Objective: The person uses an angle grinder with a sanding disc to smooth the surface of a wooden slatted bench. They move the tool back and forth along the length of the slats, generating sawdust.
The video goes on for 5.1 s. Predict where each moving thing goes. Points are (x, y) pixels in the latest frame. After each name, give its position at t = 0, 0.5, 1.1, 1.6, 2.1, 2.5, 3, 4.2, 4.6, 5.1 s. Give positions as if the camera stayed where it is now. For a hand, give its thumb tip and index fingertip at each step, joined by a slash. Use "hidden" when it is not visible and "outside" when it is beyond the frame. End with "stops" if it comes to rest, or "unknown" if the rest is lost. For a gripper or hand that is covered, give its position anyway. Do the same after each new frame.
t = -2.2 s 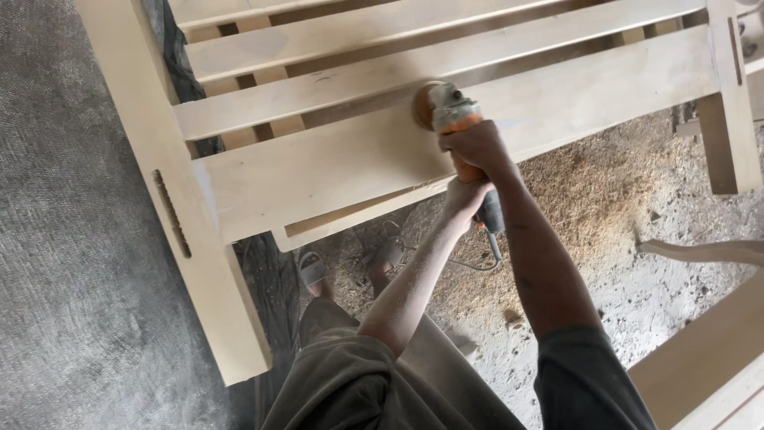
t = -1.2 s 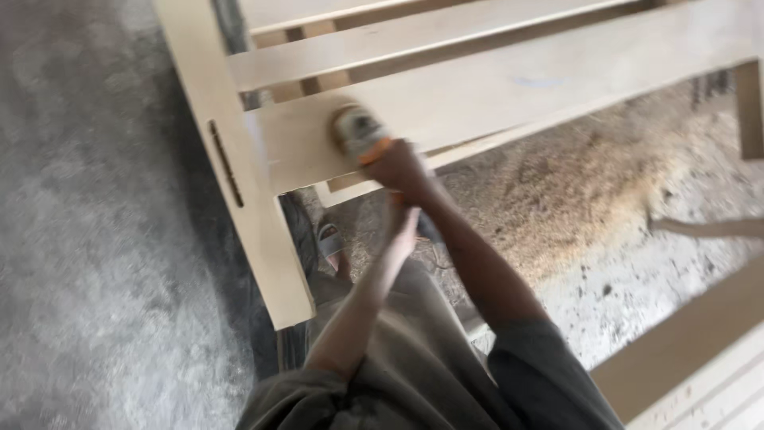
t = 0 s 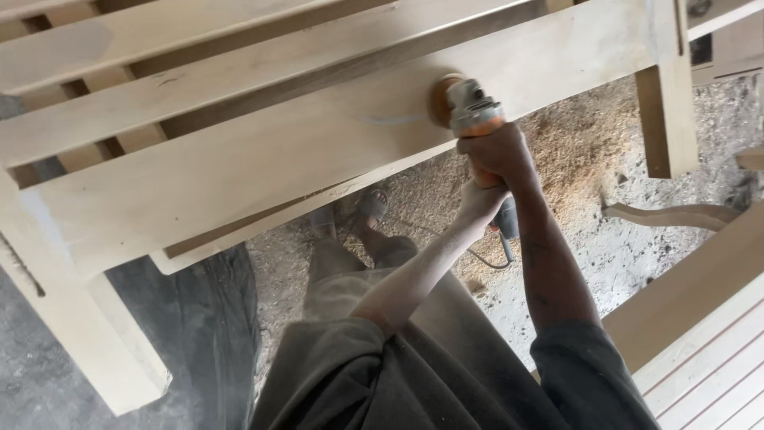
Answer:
orange and grey angle grinder: (482, 134) (434, 139) (401, 139) (469, 130) (400, 163) (505, 127) (455, 144) (439, 146) (479, 155) (520, 120)
left hand: (515, 186)/(506, 185) (473, 192)/(472, 193) (448, 187)/(441, 186) (504, 184)/(497, 185) (457, 201)/(456, 202) (548, 173)/(536, 166) (495, 193)/(492, 192) (476, 197)/(477, 192) (504, 199)/(504, 193) (546, 178)/(543, 185)
right hand: (463, 145)/(475, 137) (413, 153)/(431, 147) (384, 154)/(395, 146) (450, 143)/(465, 139) (389, 179)/(395, 168) (487, 142)/(500, 131) (441, 162)/(452, 155) (432, 158)/(440, 153) (463, 163)/(471, 157) (503, 123)/(507, 123)

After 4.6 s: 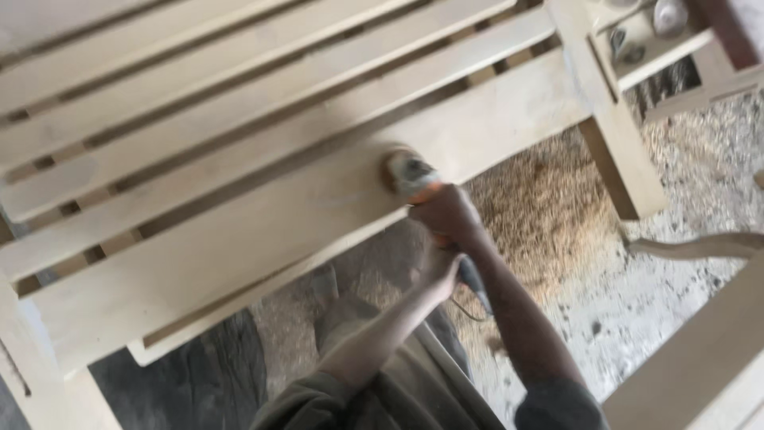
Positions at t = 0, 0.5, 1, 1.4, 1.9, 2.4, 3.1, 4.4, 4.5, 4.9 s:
orange and grey angle grinder: (430, 197) (463, 158) (397, 188) (470, 143) (420, 156) (432, 146) (461, 125) (519, 130) (525, 123) (500, 129)
left hand: (463, 235)/(462, 228) (499, 208)/(499, 215) (450, 220)/(450, 215) (519, 181)/(518, 183) (476, 190)/(470, 181) (490, 175)/(490, 173) (507, 168)/(509, 169) (548, 180)/(547, 178) (546, 181)/(546, 179) (533, 170)/(535, 170)
right hand: (416, 207)/(424, 200) (449, 164)/(454, 162) (386, 196)/(396, 194) (463, 163)/(467, 151) (411, 165)/(419, 163) (427, 157)/(442, 156) (457, 128)/(456, 128) (521, 131)/(528, 139) (526, 128)/(531, 137) (512, 135)/(512, 136)

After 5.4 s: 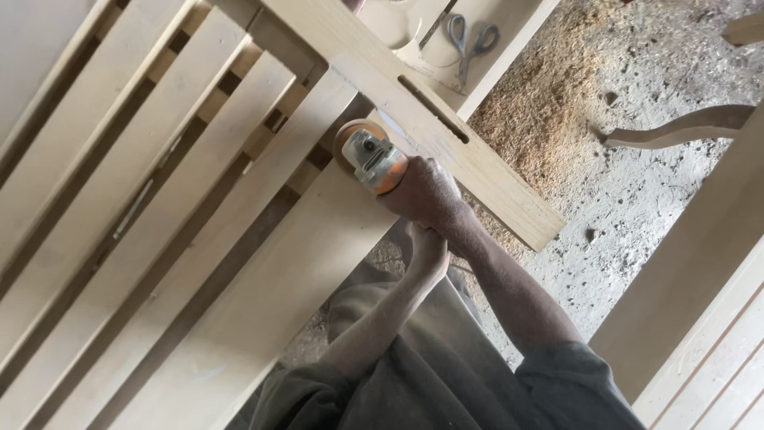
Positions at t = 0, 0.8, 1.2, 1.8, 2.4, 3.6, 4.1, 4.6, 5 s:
orange and grey angle grinder: (392, 176) (384, 173) (386, 180) (388, 184) (391, 186) (394, 183) (400, 184) (397, 196) (401, 177)
left hand: (440, 210)/(445, 204) (444, 211)/(448, 204) (447, 212)/(451, 209) (447, 213)/(449, 205) (454, 219)/(455, 210) (456, 225)/(457, 217) (458, 228)/(462, 221) stops
right hand: (382, 193)/(395, 188) (380, 190)/(391, 186) (383, 190)/(393, 184) (385, 194)/(396, 191) (389, 199)/(397, 190) (388, 201)/(399, 197) (392, 201)/(401, 192) (391, 206)/(400, 189) (388, 199)/(397, 194)

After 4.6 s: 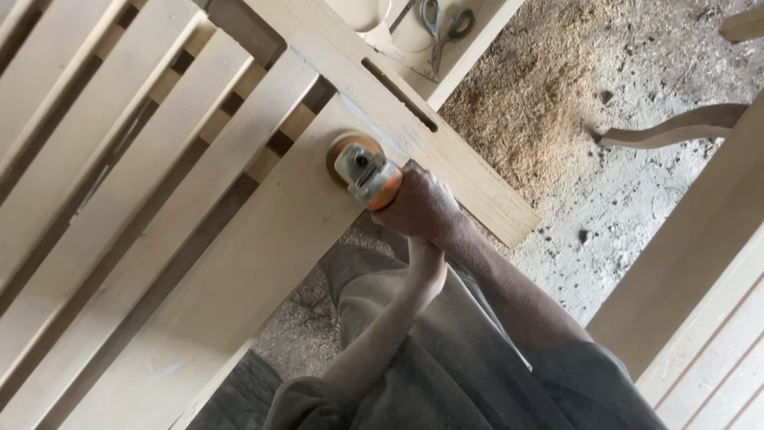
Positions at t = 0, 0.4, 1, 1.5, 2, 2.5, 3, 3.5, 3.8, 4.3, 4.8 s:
orange and grey angle grinder: (387, 191) (392, 172) (393, 178) (391, 185) (394, 205) (401, 203) (399, 203) (394, 206) (385, 222) (377, 218) (361, 230)
left hand: (452, 219)/(453, 210) (453, 220)/(453, 211) (455, 225)/(455, 215) (459, 225)/(460, 219) (459, 233)/(458, 223) (462, 235)/(460, 224) (463, 235)/(462, 227) (461, 233)/(461, 224) (456, 247)/(455, 238) (446, 245)/(444, 235) (439, 251)/(438, 241)
right hand: (380, 201)/(390, 184) (377, 194)/(386, 189) (380, 201)/(392, 202) (381, 205)/(396, 201) (387, 217)/(399, 209) (393, 216)/(401, 204) (391, 220)/(402, 209) (389, 218)/(396, 210) (372, 231)/(385, 223) (357, 229)/(374, 217) (339, 233)/(351, 220)

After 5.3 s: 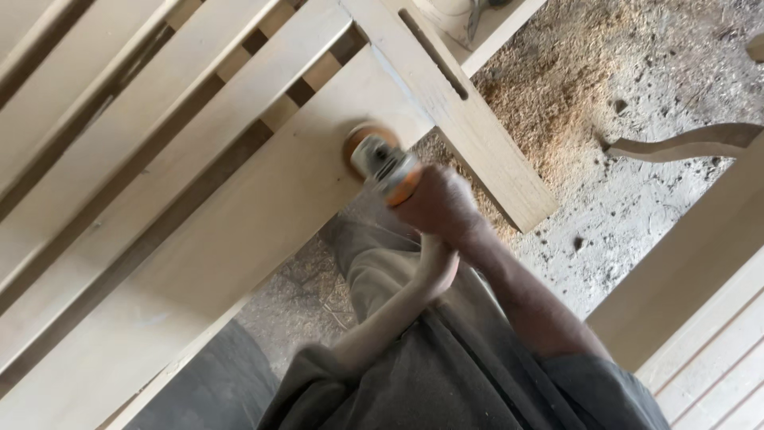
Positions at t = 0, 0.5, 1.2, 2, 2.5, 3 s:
orange and grey angle grinder: (403, 186) (389, 182) (372, 197) (372, 163) (543, 201) (663, 194)
left hand: (468, 228)/(469, 220) (454, 221)/(456, 212) (445, 224)/(449, 214) (437, 208)/(438, 194) (536, 282)/(524, 258) (542, 292)/(512, 278)
right hand: (403, 200)/(413, 206) (378, 192)/(394, 193) (376, 194)/(386, 197) (376, 185)/(385, 177) (533, 209)/(534, 181) (656, 189)/(652, 151)

